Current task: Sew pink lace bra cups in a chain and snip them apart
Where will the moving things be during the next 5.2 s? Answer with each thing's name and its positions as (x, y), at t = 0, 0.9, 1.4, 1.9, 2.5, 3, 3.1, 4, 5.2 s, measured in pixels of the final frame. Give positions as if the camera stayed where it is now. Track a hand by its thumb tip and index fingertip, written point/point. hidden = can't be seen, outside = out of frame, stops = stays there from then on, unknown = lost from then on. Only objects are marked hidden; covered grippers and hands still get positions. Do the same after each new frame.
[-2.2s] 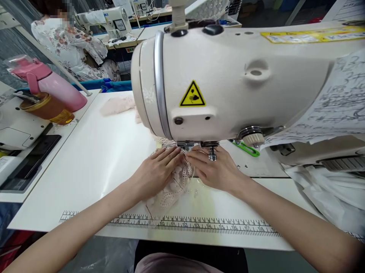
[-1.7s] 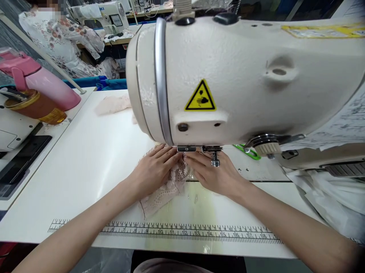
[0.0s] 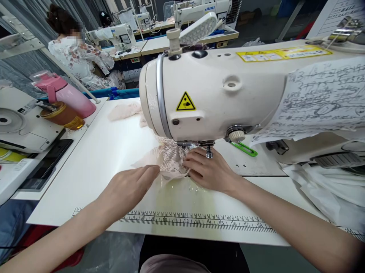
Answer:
chain of pink lace bra cups: (169, 161) (175, 171) (171, 169) (171, 168) (174, 165) (179, 163) (180, 163) (175, 160) (165, 149)
left hand: (152, 177)/(158, 174) (173, 167)/(184, 156) (169, 168)/(182, 156) (168, 166)/(182, 153) (168, 166)/(181, 151) (174, 168)/(181, 154) (174, 168)/(182, 154) (170, 164)/(181, 157) (176, 166)/(178, 153)
right hand: (192, 166)/(186, 163) (187, 166)/(182, 168) (183, 167)/(179, 169) (184, 164)/(179, 167) (190, 160)/(183, 164) (191, 158)/(187, 158) (192, 158)/(187, 157) (189, 161)/(181, 162) (188, 160)/(184, 161)

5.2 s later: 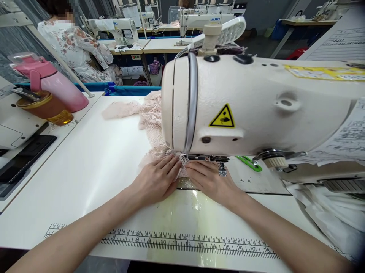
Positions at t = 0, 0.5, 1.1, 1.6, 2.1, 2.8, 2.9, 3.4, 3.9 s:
chain of pink lace bra cups: (168, 158) (164, 158) (165, 158) (164, 156) (172, 165) (171, 167) (171, 167) (170, 163) (172, 163)
left hand: (179, 178)/(182, 164) (182, 177)/(183, 162) (180, 175)/(188, 169) (175, 173)/(181, 168) (179, 182)/(169, 189) (174, 189)/(186, 167) (173, 188)/(185, 167) (174, 186)/(184, 164) (179, 186)/(185, 164)
right hand: (193, 172)/(188, 173) (200, 168)/(191, 166) (204, 167)/(193, 164) (194, 173)/(188, 174) (183, 192)/(184, 194) (184, 193)/(181, 195) (182, 194)/(180, 196) (185, 189)/(182, 192) (194, 182)/(188, 186)

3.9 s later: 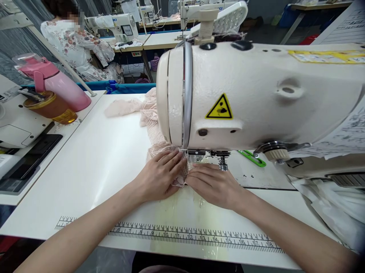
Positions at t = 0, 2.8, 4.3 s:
chain of pink lace bra cups: (173, 159) (163, 149) (160, 146)
left hand: (180, 181)/(186, 160) (182, 169)/(188, 159) (184, 168)/(184, 155)

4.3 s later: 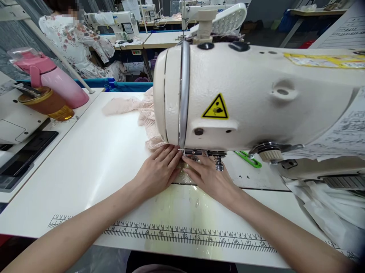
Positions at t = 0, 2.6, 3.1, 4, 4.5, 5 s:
chain of pink lace bra cups: (158, 145) hidden hidden (147, 156) (148, 155) (147, 158)
green thread snips: (249, 159) (249, 159) (229, 160) (190, 163) (187, 161) (217, 182)

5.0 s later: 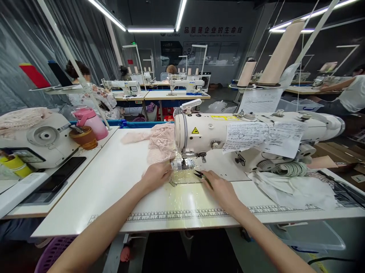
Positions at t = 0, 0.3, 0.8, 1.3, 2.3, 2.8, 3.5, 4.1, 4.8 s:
chain of pink lace bra cups: (158, 167) (158, 167) outside outside outside outside outside outside outside
green thread snips: (204, 179) (225, 192) (136, 256) (145, 226) (149, 213) (148, 212) stops
left hand: (172, 168)/(169, 174) (155, 161)/(163, 160) outside outside/(105, 268) outside/(103, 261) outside/(101, 261) outside/(99, 262) outside/(96, 263) outside/(98, 260)
right hand: (204, 177)/(201, 172) (214, 192)/(210, 187) (120, 270)/(120, 268) (128, 235)/(145, 239) (134, 223)/(153, 223) (135, 223)/(152, 224) (135, 224)/(148, 228) (134, 222)/(144, 227) (135, 220)/(142, 227)

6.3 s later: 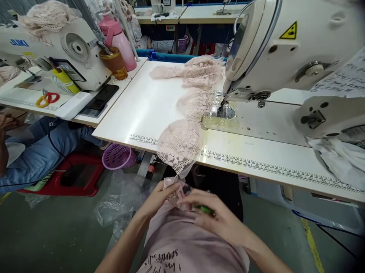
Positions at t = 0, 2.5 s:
chain of pink lace bra cups: (176, 193) (162, 197)
green thread snips: (203, 209) (185, 176)
left hand: (180, 183)/(184, 191) (169, 173)/(173, 188)
right hand: (191, 215)/(178, 202) (191, 173)/(187, 185)

